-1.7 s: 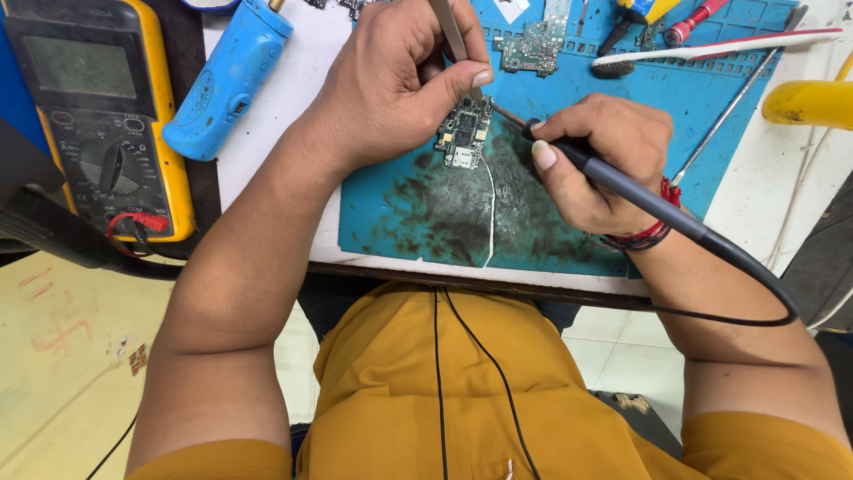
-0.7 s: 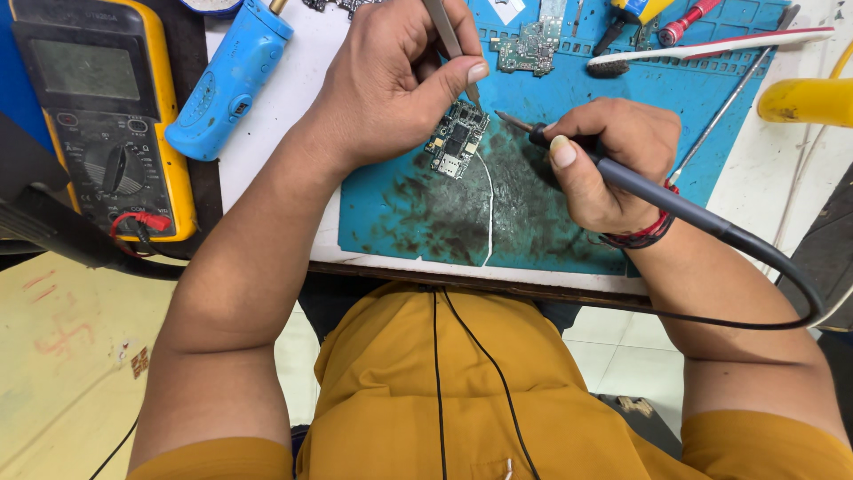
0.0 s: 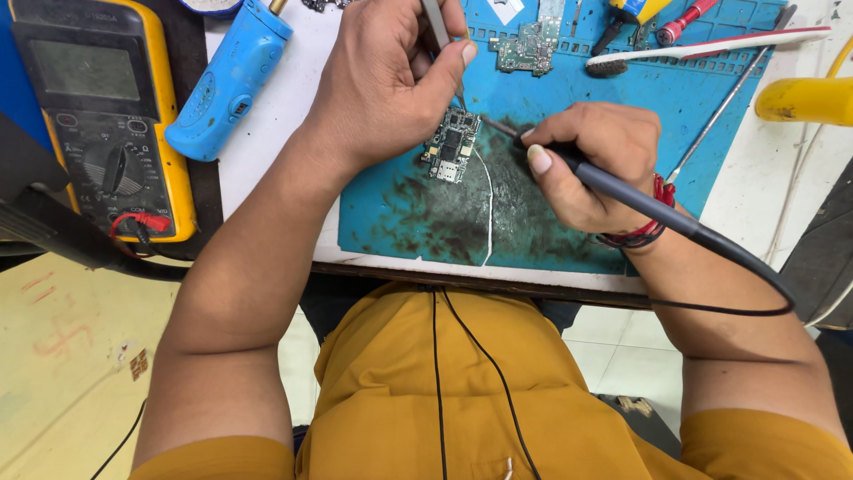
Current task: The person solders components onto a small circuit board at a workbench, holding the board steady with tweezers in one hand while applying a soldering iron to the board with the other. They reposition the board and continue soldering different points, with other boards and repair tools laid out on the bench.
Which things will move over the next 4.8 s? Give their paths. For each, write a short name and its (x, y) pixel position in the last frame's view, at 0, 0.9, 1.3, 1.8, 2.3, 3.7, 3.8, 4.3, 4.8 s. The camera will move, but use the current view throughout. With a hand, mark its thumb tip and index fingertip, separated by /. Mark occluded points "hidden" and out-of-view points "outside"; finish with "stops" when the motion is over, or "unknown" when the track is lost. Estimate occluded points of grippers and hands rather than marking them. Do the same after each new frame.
left hand: (468, 42)/(457, 43) (475, 76)/(457, 65) stops

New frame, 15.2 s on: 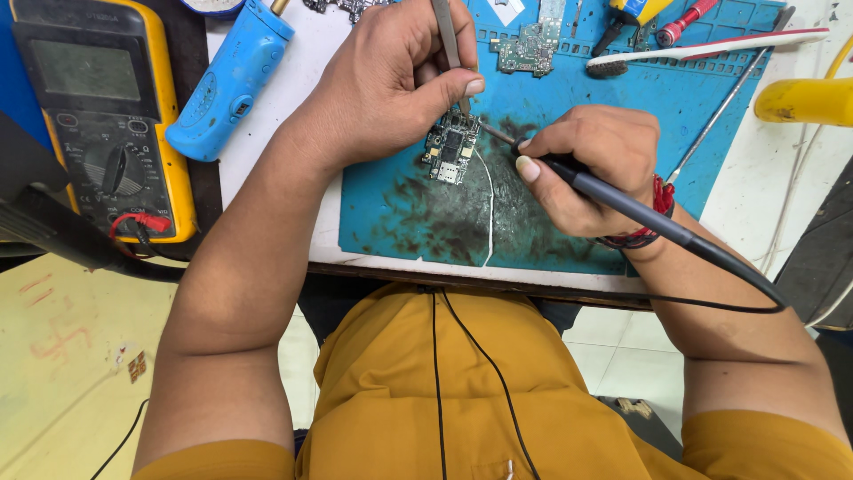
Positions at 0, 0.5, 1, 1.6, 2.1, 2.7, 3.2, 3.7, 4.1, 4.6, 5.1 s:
small dark circuit board: (452, 147) (452, 147) (451, 148) (451, 148) (451, 149) (449, 183) (446, 201) (451, 190) (454, 187) (455, 179) (455, 180)
metal tweezers: (449, 43) (449, 43) (448, 45) (448, 45) (448, 45) (413, 80) (302, 208) (372, 185) (388, 188) (392, 176) (393, 175)
gray corded soldering iron: (602, 192) (602, 193) (602, 193) (602, 194) (600, 195) (551, 211) (470, 230) (568, 257) (562, 271) stops
left hand: (478, 76)/(462, 66) (479, 77)/(462, 66) (475, 80)/(459, 69) (477, 80)/(459, 72) (477, 79)/(462, 69) (444, 98)/(427, 83) (355, 199)/(343, 179) (429, 186)/(424, 171) (445, 185)/(442, 177) stops
right hand: (526, 156)/(536, 152) (525, 158)/(535, 154) (526, 160)/(536, 156) (526, 160)/(533, 156) (526, 162)/(534, 156) (494, 189)/(512, 135) (416, 227)/(472, 165) (537, 218)/(563, 197) (522, 222)/(538, 208) (515, 219)/(528, 216) (507, 218)/(522, 220)

